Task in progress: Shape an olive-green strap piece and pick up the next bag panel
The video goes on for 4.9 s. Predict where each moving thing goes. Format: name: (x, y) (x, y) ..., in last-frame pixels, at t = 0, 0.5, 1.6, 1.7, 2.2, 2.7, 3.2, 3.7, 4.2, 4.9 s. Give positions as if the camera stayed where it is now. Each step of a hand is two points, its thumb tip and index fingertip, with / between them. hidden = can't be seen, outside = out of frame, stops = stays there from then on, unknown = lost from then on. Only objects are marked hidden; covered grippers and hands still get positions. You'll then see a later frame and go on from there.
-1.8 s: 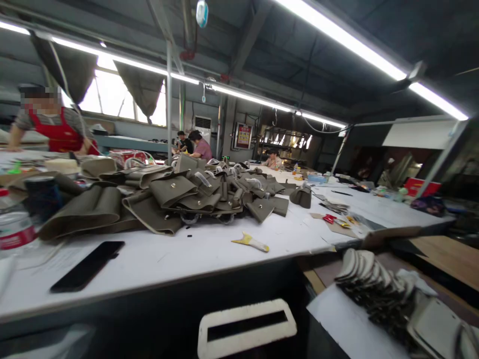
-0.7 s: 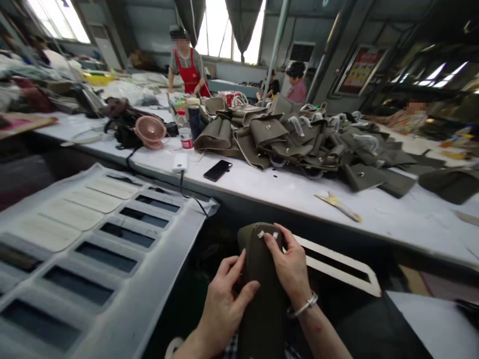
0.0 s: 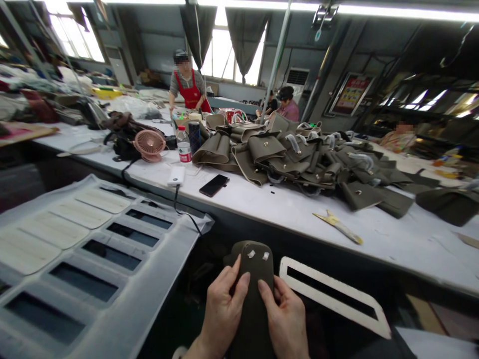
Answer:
olive-green bag with rounded base and metal feet: (251, 297) (262, 298) (261, 291) (261, 290) (265, 289) (265, 291) (264, 294) (267, 292) (268, 294) (259, 299)
left hand: (246, 276)/(248, 259) (256, 273)/(258, 257) (264, 258)/(268, 254) (264, 259)/(269, 255) (269, 258)/(273, 258) (270, 262)/(274, 264) (270, 265)/(274, 267) (270, 261)/(277, 256) (270, 265)/(277, 260) (256, 238)/(280, 257)
right hand: (261, 279)/(259, 274) (272, 293)/(270, 283) (276, 276)/(275, 252) (277, 275)/(275, 253) (283, 278)/(283, 256) (281, 284)/(282, 259) (281, 286)/(283, 261) (286, 278)/(284, 256) (284, 282)/(283, 258) (283, 274)/(276, 265)

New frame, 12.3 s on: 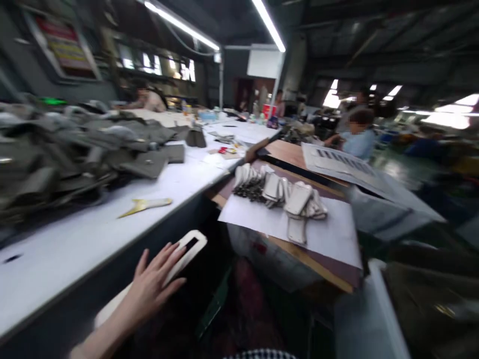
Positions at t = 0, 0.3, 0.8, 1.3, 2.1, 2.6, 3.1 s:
olive-green folded bag panel with gold clasp: hidden outside outside outside outside outside (87, 114)
left hand: (177, 275)/(183, 250) (118, 305)/(122, 276) outside (18, 301)/outside outside outside (2, 262)/outside

